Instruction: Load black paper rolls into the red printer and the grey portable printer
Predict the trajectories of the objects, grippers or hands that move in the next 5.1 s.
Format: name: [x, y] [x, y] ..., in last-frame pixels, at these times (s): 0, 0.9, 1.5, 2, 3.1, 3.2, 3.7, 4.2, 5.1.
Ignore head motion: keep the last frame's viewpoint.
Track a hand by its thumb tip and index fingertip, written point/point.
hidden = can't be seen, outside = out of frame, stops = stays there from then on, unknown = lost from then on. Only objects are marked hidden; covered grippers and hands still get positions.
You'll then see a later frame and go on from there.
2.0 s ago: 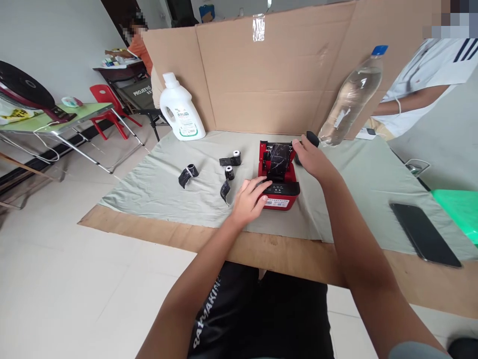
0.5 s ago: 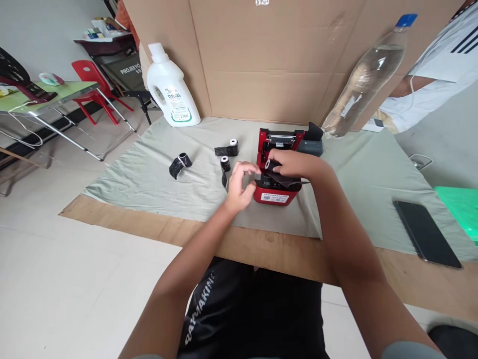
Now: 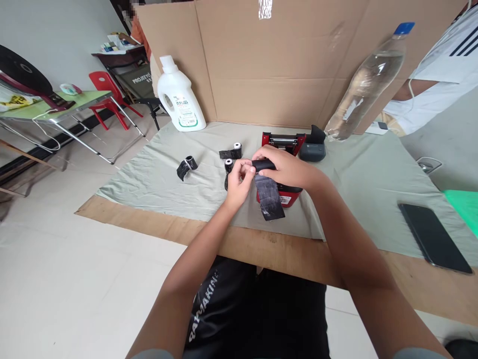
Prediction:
black paper roll: [263, 166] [256, 161] [259, 165] [257, 166] [220, 153] [203, 147] [206, 162] stops
black paper roll: [229, 167] [229, 167] [229, 167] [229, 167] [229, 167] [229, 167] [229, 167] [232, 162] [280, 167]
left hand: [255, 167]/[252, 166] [257, 171]/[250, 161] [261, 175]/[254, 163] [264, 182]/[250, 152] [228, 158]/[221, 144] [213, 150]/[207, 143] [210, 165]/[206, 161] [230, 162]/[233, 158] [265, 176]/[266, 169]
right hand: [262, 172]/[253, 166] [260, 167]/[256, 157] [257, 162]/[259, 148] [259, 163]/[254, 156] [241, 165]/[238, 165] [228, 178]/[226, 175] [207, 239]/[205, 238] [218, 208]/[217, 212] [284, 168]/[278, 165]

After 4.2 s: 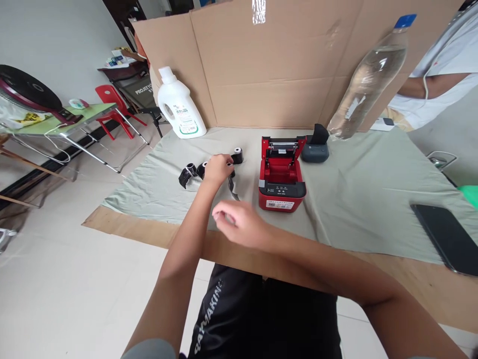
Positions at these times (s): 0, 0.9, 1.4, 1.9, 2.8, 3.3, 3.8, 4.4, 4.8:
red printer: [282, 179] [282, 179] [282, 179] [284, 184] [282, 183] [277, 145] [274, 142] stops
grey portable printer: [315, 152] [315, 152] [315, 152] [315, 152] [315, 152] [315, 152] [315, 146] [304, 176] [291, 197]
black paper roll: [230, 171] [279, 174] [285, 182] hidden hidden hidden hidden hidden hidden
left hand: [231, 167]/[233, 164] [265, 182]/[267, 174] [275, 193]/[279, 189] [275, 187]/[279, 184] [262, 177]/[262, 164] [264, 143]/[265, 129] [259, 139]/[256, 136] [277, 184]/[277, 167] [275, 201]/[279, 183]
right hand: [219, 217]/[217, 221] [285, 172]/[279, 169] [280, 170]/[284, 177] [290, 139]/[292, 158] [299, 166]/[300, 157] [277, 160]/[293, 127] [288, 143]/[305, 125] [292, 187]/[324, 162] [278, 206]/[309, 181]

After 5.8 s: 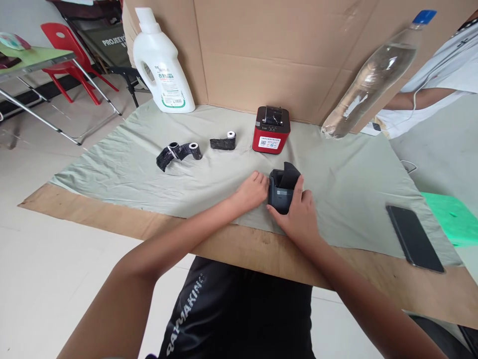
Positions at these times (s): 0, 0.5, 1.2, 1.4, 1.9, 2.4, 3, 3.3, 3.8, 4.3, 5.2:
black paper roll: hidden hidden hidden hidden [286, 178] [286, 178] [284, 178] [283, 178] [276, 170] [272, 156] [268, 156]
left hand: [264, 188]/[266, 188] [270, 182]/[278, 171] [277, 177]/[288, 165] [278, 177]/[287, 165] [277, 154]/[275, 168] [291, 187]/[286, 182] [291, 218]/[290, 211] [292, 224]/[292, 213] [274, 168]/[274, 161] [268, 161]/[266, 153] [268, 160]/[263, 151]
right hand: [269, 205]/[301, 176] [269, 206]/[308, 178] [270, 205]/[302, 179] [271, 205]/[303, 181] [271, 208]/[294, 180] [293, 189]/[300, 172] [294, 179]/[286, 178] [288, 184]/[284, 183] [281, 175]/[279, 172] [273, 159]/[272, 155] [269, 162]/[271, 153]

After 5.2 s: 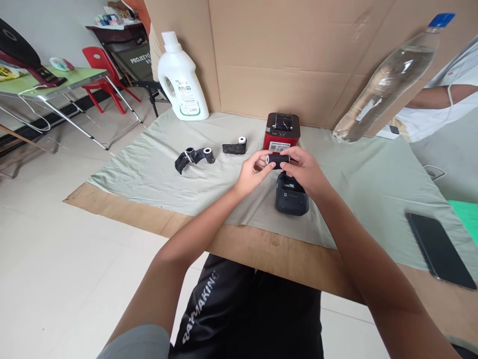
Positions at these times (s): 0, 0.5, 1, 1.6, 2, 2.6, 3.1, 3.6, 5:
black paper roll: [208, 155] [208, 155] [208, 154] [214, 136] [273, 164] [287, 175] [292, 170] [292, 182] hidden
black paper roll: [278, 160] [232, 155] [224, 159] stops
left hand: [278, 164]/[273, 155] [235, 159]/[239, 149] [204, 144]/[205, 139] [212, 131]/[205, 136] [268, 152]/[250, 172] [283, 171]/[275, 177] [288, 179]/[278, 186] [279, 202]/[288, 196] [282, 183]/[281, 175]
right hand: [279, 165]/[281, 157] [251, 193]/[250, 180] [240, 209]/[237, 197] [256, 185]/[251, 181] [279, 169]/[272, 159] [286, 180]/[281, 176] [296, 179]/[289, 170] [299, 186]/[291, 180] [299, 186]/[295, 182]

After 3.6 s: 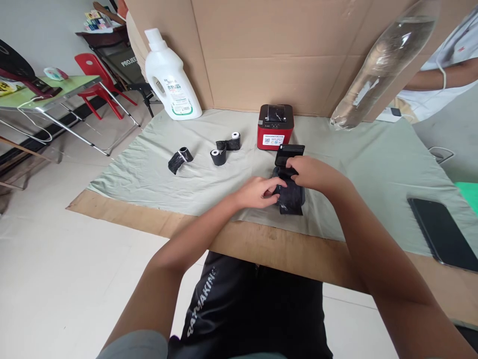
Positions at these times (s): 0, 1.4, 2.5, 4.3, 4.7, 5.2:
red printer: [275, 127] [275, 127] [275, 127] [280, 170] stops
grey portable printer: [291, 189] [289, 189] [306, 156] [321, 139] stops
left hand: [275, 196]/[284, 189] [278, 176]/[277, 168] [279, 196]/[299, 183] unknown
right hand: [295, 178]/[286, 173] [295, 178]/[291, 174] [300, 169]/[318, 149] [275, 191]/[299, 161] [276, 191]/[297, 164] [278, 191]/[294, 167]

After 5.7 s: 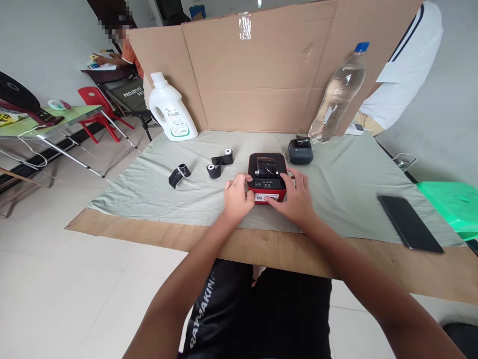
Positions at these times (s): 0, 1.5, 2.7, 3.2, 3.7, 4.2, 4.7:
black paper roll: hidden hidden [267, 176] [268, 175] [261, 158] [239, 166] [236, 170]
left hand: [246, 193]/[251, 181] [263, 186]/[259, 167] [254, 196]/[263, 181] [252, 195]/[262, 186] [235, 178]/[240, 171] [234, 173]/[232, 166] [232, 170]/[234, 168]
right hand: [266, 196]/[278, 175] [266, 196]/[277, 172] [274, 151]/[268, 157] [267, 177]/[263, 181] [259, 167]/[252, 162] [241, 170]/[238, 168] [240, 168]/[240, 168]

